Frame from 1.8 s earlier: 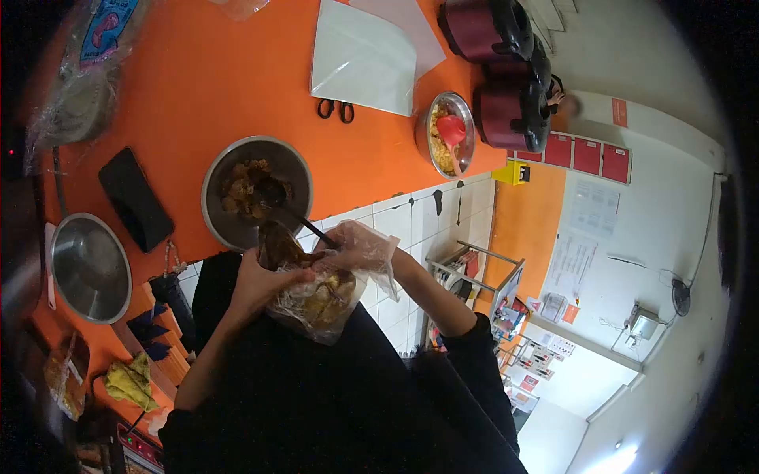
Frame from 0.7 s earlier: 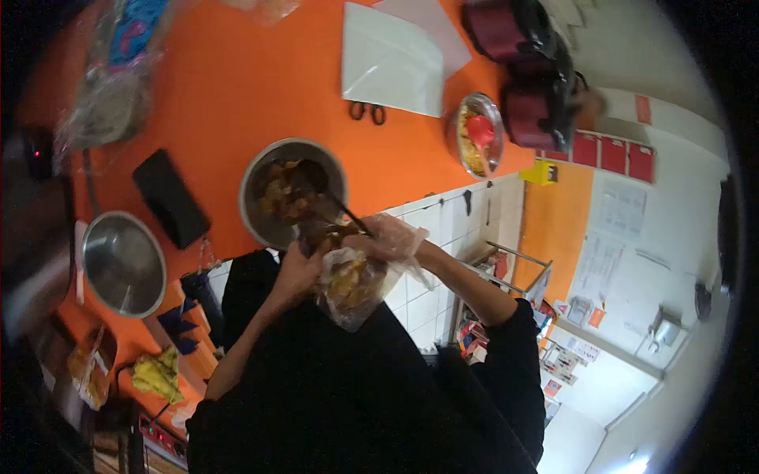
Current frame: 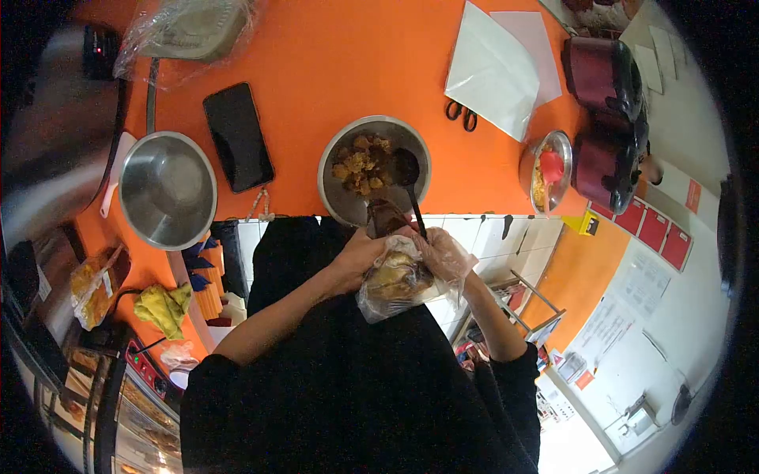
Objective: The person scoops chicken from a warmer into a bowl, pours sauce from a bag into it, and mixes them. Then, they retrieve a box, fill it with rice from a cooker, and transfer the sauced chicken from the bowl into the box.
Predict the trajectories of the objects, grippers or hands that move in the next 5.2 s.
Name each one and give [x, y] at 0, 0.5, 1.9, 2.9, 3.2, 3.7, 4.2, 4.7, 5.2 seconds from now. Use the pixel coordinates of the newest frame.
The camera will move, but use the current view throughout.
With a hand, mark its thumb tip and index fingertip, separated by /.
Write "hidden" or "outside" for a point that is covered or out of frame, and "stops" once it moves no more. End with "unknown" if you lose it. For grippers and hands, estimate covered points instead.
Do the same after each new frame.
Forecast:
plastic bag of brown sauce: [394, 267] [389, 266] [359, 273] [350, 272] [347, 281] [335, 267] [287, 111] [296, 28] [308, 50]
black ladle: [412, 193] [404, 198] [394, 208] [393, 215] [403, 193] [395, 186] [399, 178] [382, 188] [378, 212]
left hand: [409, 232]/[409, 225] [405, 228]/[403, 225] [395, 212]/[389, 235] [385, 218]/[372, 234] [382, 227]/[377, 247] [350, 252]/[349, 232] [284, 150]/[293, 95] [335, 64]/[353, 37] [331, 159]/[331, 138]
right hand: [407, 233]/[402, 238] [433, 226]/[419, 230] [426, 230]/[408, 243] [427, 237]/[406, 251] [425, 229]/[413, 222] [426, 226]/[422, 204] [418, 221]/[418, 204] [406, 222]/[401, 214] [400, 246]/[397, 235]

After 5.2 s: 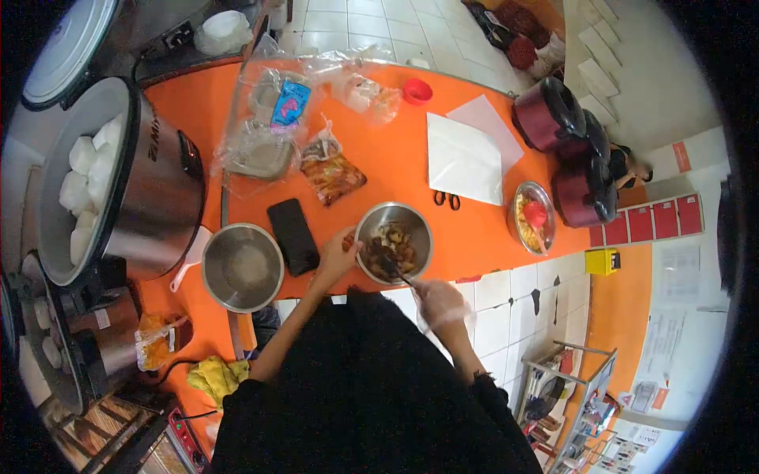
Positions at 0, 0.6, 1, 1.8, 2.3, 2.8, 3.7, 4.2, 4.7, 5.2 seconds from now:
black ladle: [397, 269] [403, 253] [417, 239] [403, 238] [408, 260] [403, 228] [397, 231] [412, 258] [410, 250] [401, 263]
left hand: [360, 242]/[357, 229] [359, 241]/[360, 227] [363, 248]/[363, 229] [370, 250]/[368, 228] [369, 254]/[363, 244] [366, 250]/[364, 244] [371, 249]/[370, 242] [370, 251]/[368, 244] [379, 262]/[378, 243] [375, 260]/[375, 242]
right hand: [417, 289]/[414, 285] [421, 273]/[419, 267] [436, 262]/[434, 257] [431, 259]/[427, 258] [432, 279]/[425, 274] [426, 240]/[421, 236] [423, 256]/[420, 252] [429, 270]/[425, 264] [423, 267]/[424, 268] [424, 280]/[421, 277]

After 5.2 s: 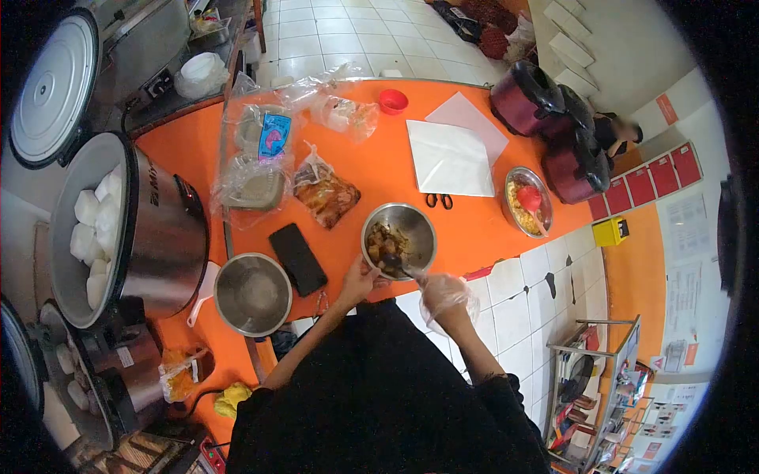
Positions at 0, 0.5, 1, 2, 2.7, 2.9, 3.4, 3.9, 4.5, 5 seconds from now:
black ladle: [401, 268] [405, 258] [401, 243] [407, 251] [425, 246] [406, 255] [392, 252] [409, 257] [410, 233] [406, 210]
steel bowl of chicken pieces: [398, 242] [399, 241] [400, 242] [400, 243] [403, 246] [399, 239] [400, 238] [400, 230] [398, 218] [399, 206]
left hand: [377, 269]/[374, 252] [378, 265]/[376, 251] [374, 263]/[374, 252] [370, 256]/[369, 254] [371, 254]/[368, 254] [370, 250]/[366, 250] [368, 250]/[367, 250] [372, 247]/[372, 246] [375, 236]/[375, 232] [379, 225]/[378, 221]
right hand: [425, 281]/[422, 278] [424, 270]/[418, 263] [428, 256]/[418, 249] [428, 260]/[426, 256] [443, 255]/[440, 254] [428, 263]/[423, 260] [411, 260]/[413, 263] [428, 261]/[428, 260] [432, 259]/[433, 259] [422, 228]/[424, 225]

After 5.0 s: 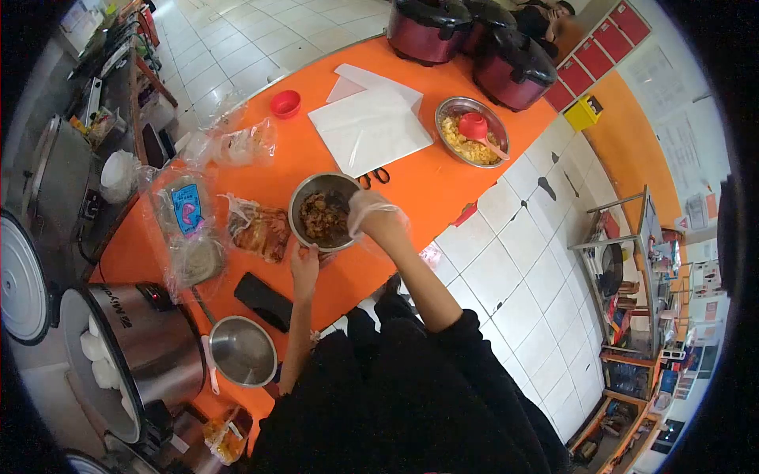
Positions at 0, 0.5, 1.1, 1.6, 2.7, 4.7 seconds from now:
black ladle: [342, 206] [349, 199] [358, 191] [358, 191] [358, 191] hidden
left hand: [313, 242]/[312, 236] [410, 437]/[400, 411] [572, 460]/[552, 458] [514, 442]/[507, 433] [480, 379]/[478, 378] outside
right hand: [355, 224]/[359, 219] [334, 211]/[323, 199] [418, 438]/[397, 446] [444, 416]/[430, 417] [386, 401]/[381, 395] outside

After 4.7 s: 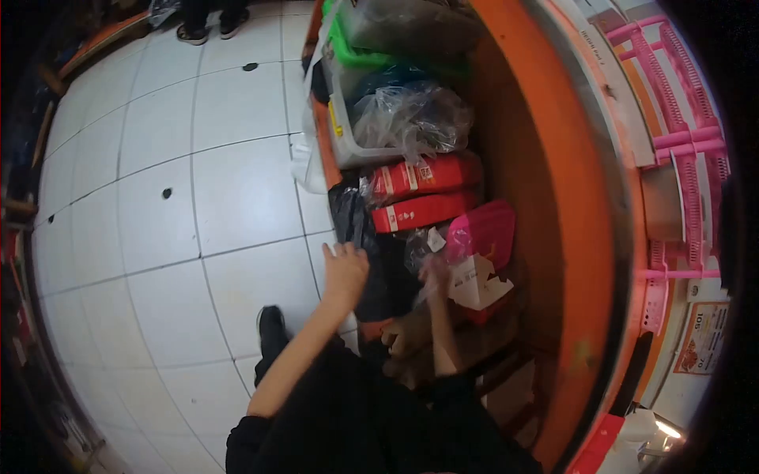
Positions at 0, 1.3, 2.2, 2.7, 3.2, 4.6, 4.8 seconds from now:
red paper takeout box: hidden hidden hidden [473, 278] [438, 364] hidden hidden
wrapped stack of red takeout boxes: [421, 212] [371, 185] [378, 199] [417, 182] [475, 225] hidden hidden
left hand: [360, 268]/[354, 259] [381, 195]/[358, 182] [363, 222]/[354, 212] [408, 206]/[399, 194] [470, 330]/[482, 307] unknown
right hand: [432, 262]/[428, 266] [391, 193]/[387, 196] [373, 219]/[374, 224] [433, 304]/[427, 298] [458, 398]/[450, 387] unknown

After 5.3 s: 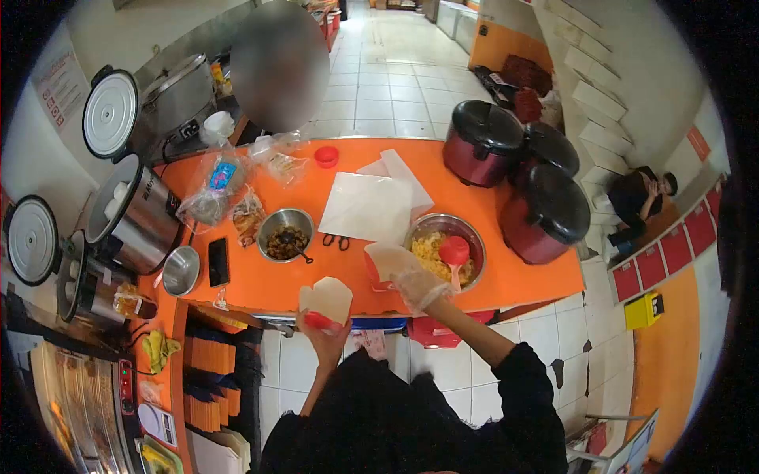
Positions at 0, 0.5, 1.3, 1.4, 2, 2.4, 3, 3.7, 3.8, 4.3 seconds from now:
red paper takeout box: [324, 307] [346, 290] [354, 273] [354, 273] [354, 273] [354, 273] [356, 268] [349, 261] [346, 265] [385, 265]
red paper takeout box: [389, 267] [397, 198] [405, 164] [404, 164] [409, 156] stops
small red plastic cup: [326, 156] [326, 156] [326, 156] [326, 156] [326, 156] [469, 138] [552, 189] [613, 123] [618, 128] [590, 141]
black rice cooker lid: [557, 203] [557, 203] [557, 203] [557, 203] [557, 203] [557, 203] [557, 203] [601, 168] [602, 169] [586, 179]
steel bowl of yellow food with red scoop: [446, 252] [446, 252] [448, 260] [453, 253] [470, 241] stops
left hand: [348, 323]/[307, 310] [374, 297]/[331, 295] [425, 290]/[426, 286] [431, 282]/[432, 278] [432, 278]/[436, 277] [361, 314]/[330, 314] [380, 277]/[342, 286] [363, 272]/[334, 275] [362, 276]/[331, 278] [400, 281]/[375, 274]
right hand: [400, 284]/[399, 280] [427, 205]/[420, 198] [404, 155]/[404, 152] [399, 152]/[401, 149] [338, 167]/[338, 164] [451, 139]/[450, 134] [562, 192]/[560, 187] [610, 142]/[607, 141] [617, 155]/[616, 154] [591, 163]/[588, 156]

